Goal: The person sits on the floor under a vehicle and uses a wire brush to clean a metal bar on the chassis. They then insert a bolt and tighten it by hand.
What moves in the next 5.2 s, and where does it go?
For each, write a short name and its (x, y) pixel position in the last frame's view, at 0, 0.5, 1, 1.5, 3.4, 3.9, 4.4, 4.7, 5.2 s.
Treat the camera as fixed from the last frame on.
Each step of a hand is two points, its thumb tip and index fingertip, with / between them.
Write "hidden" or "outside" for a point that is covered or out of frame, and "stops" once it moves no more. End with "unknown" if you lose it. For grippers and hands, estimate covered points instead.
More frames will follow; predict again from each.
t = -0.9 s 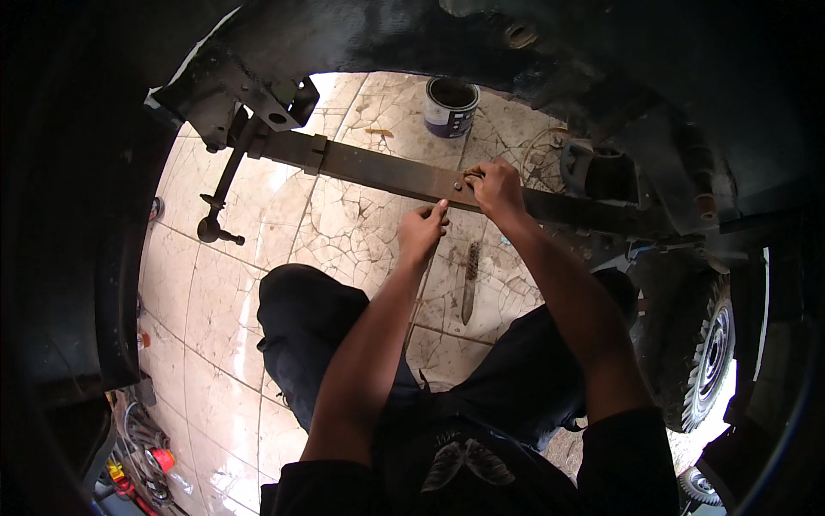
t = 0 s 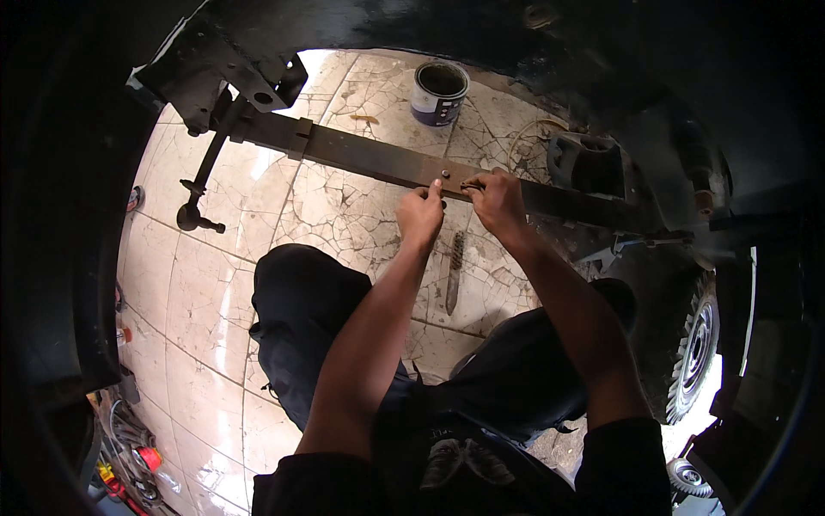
small dark folded piece of sandpaper: (470, 187) (461, 169) (455, 161) (462, 178) (454, 178) (472, 187) (453, 179) (461, 181) (468, 187)
left hand: (439, 181)/(439, 201) (428, 185)/(437, 201) (423, 176)/(429, 193) (417, 180)/(420, 199) (393, 178)/(403, 191) (404, 176)/(412, 194) (375, 165)/(419, 190) (383, 166)/(419, 192) (391, 164)/(422, 187)
right hand: (467, 189)/(470, 183) (457, 174)/(460, 167) (450, 165)/(453, 160) (456, 179)/(459, 174) (450, 186)/(447, 179) (466, 190)/(463, 180) (447, 182)/(442, 171) (456, 186)/(451, 174) (463, 190)/(460, 179)

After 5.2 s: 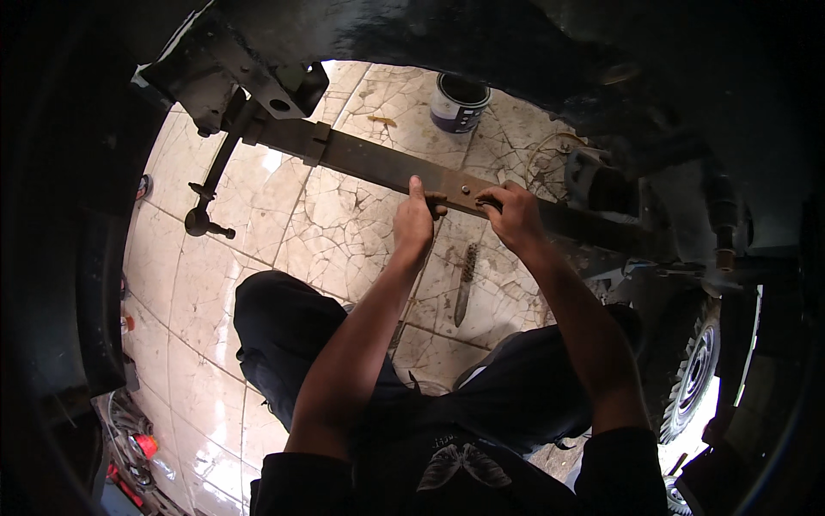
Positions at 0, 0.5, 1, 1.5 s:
small dark folded piece of sandpaper: (487, 203) (469, 194) (493, 204) (484, 200)
left hand: (411, 175)/(440, 198) (409, 177)/(434, 197) (411, 177)/(425, 202) (408, 182)/(415, 207)
right hand: (482, 205)/(479, 194) (465, 198)/(463, 187) (485, 209)/(485, 197) (476, 203)/(476, 194)

